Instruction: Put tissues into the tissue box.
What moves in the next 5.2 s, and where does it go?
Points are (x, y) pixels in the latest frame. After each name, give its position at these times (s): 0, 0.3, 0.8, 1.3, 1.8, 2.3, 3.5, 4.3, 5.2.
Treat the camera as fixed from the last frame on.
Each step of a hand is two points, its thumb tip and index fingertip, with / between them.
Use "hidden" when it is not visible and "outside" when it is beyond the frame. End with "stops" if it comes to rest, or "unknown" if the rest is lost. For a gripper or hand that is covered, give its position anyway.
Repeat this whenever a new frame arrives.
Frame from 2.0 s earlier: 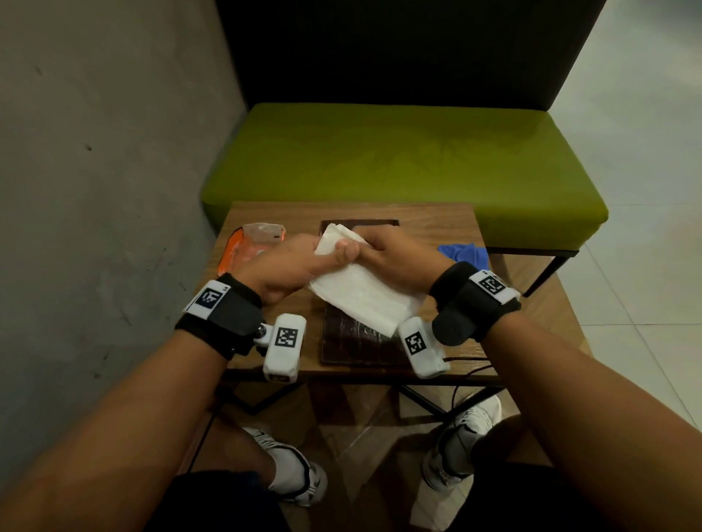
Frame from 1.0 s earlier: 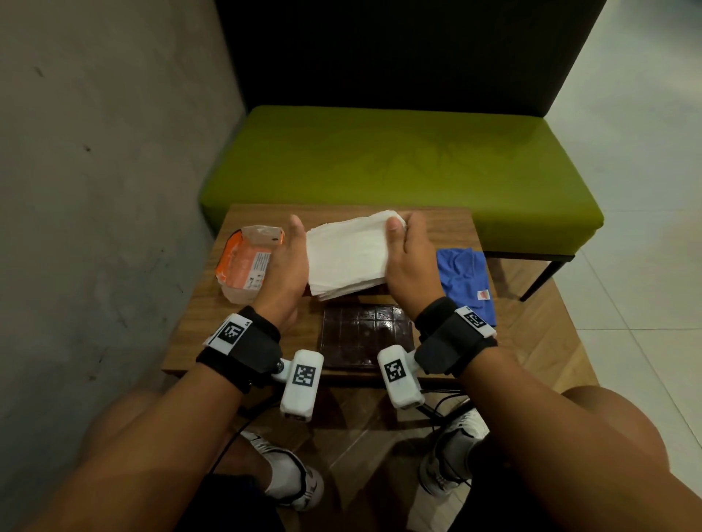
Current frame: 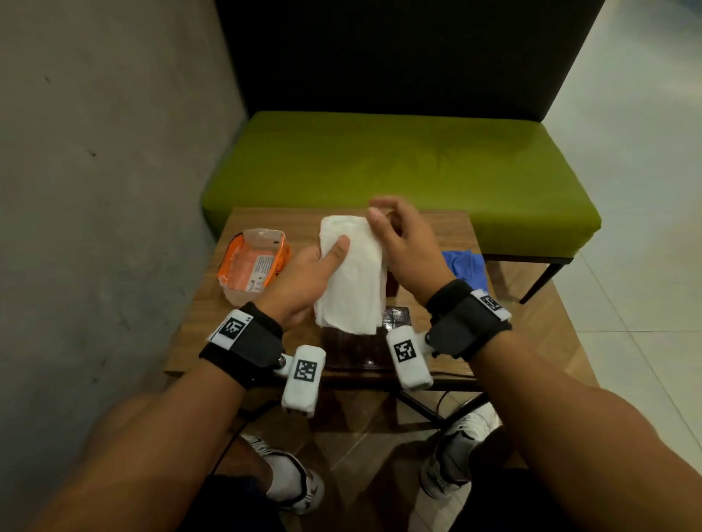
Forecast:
stack of white tissues: (351, 274) (354, 271) (351, 303) (346, 262) (350, 261) (346, 268) (357, 244) (355, 250) (352, 256)
left hand: (343, 239)/(359, 252) (334, 223)/(353, 236) (359, 251)/(370, 260) (315, 226)/(340, 247) (319, 238)/(320, 241) (304, 224)/(316, 244) (332, 234)/(317, 230) (339, 258)/(336, 241) (333, 268)/(326, 252)
right hand: (371, 212)/(371, 207) (377, 215)/(369, 224) (342, 237)/(345, 256) (370, 227)/(362, 233) (371, 239)/(375, 225) (385, 235)/(377, 248) (390, 230)/(393, 225) (381, 239)/(377, 232) (386, 251)/(386, 261)

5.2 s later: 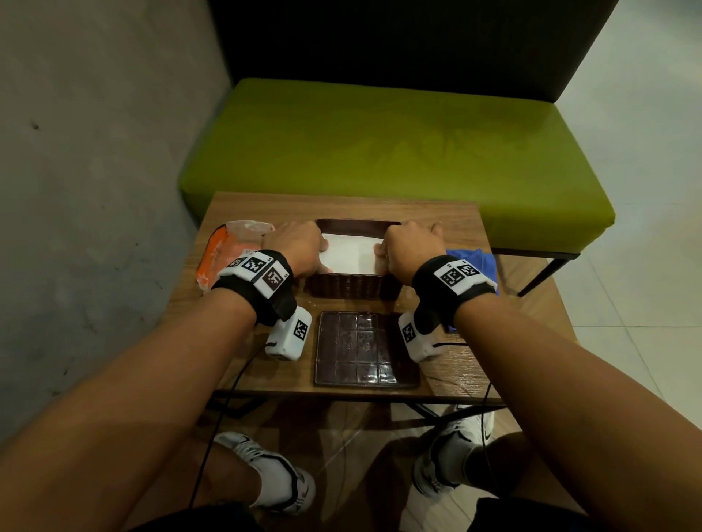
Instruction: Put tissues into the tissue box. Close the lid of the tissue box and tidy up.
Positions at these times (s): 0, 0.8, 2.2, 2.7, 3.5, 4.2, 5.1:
brown woven tissue box: (353, 270) (353, 270) (353, 270) (353, 270) (360, 235) (357, 258) (352, 261)
flat dark brown box lid: (365, 349) (365, 349) (357, 240) (355, 243) (357, 241) hidden hidden
left hand: (329, 268)/(321, 248) (307, 249)/(318, 241) (313, 243)/(308, 234) (315, 245)/(309, 237) (310, 245)/(312, 248) (314, 289)/(305, 257) (346, 298)/(310, 213)
right hand: (390, 251)/(390, 262) (417, 236)/(405, 219) (393, 231)/(403, 229) (400, 236)/(405, 238) (406, 232)/(404, 227) (402, 293)/(408, 280) (371, 227)/(368, 228)

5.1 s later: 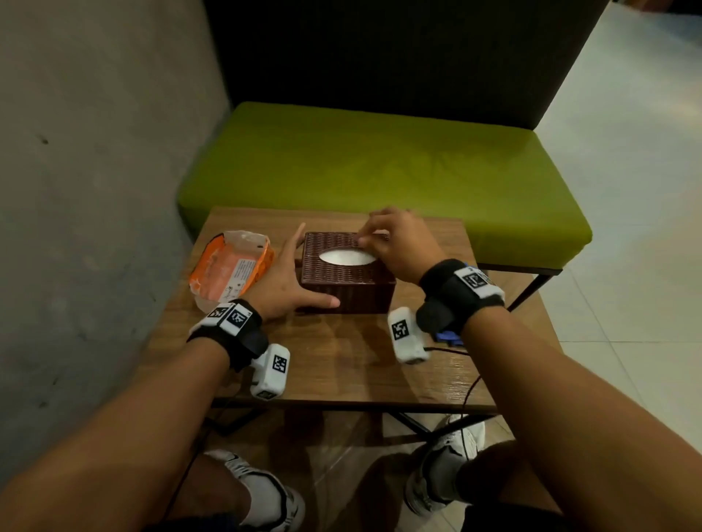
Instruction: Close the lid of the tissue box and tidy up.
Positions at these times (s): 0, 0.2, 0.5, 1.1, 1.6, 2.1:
stack of white tissues: (347, 258) (339, 256) (329, 255) (335, 255) (333, 252) (342, 250)
left hand: (338, 307)/(304, 226) (343, 301)/(316, 225) stops
right hand: (362, 239)/(359, 240) (350, 253)/(339, 255) (334, 253)/(333, 258) (349, 244)/(343, 243) (358, 244)/(345, 242) (374, 225)/(354, 225)

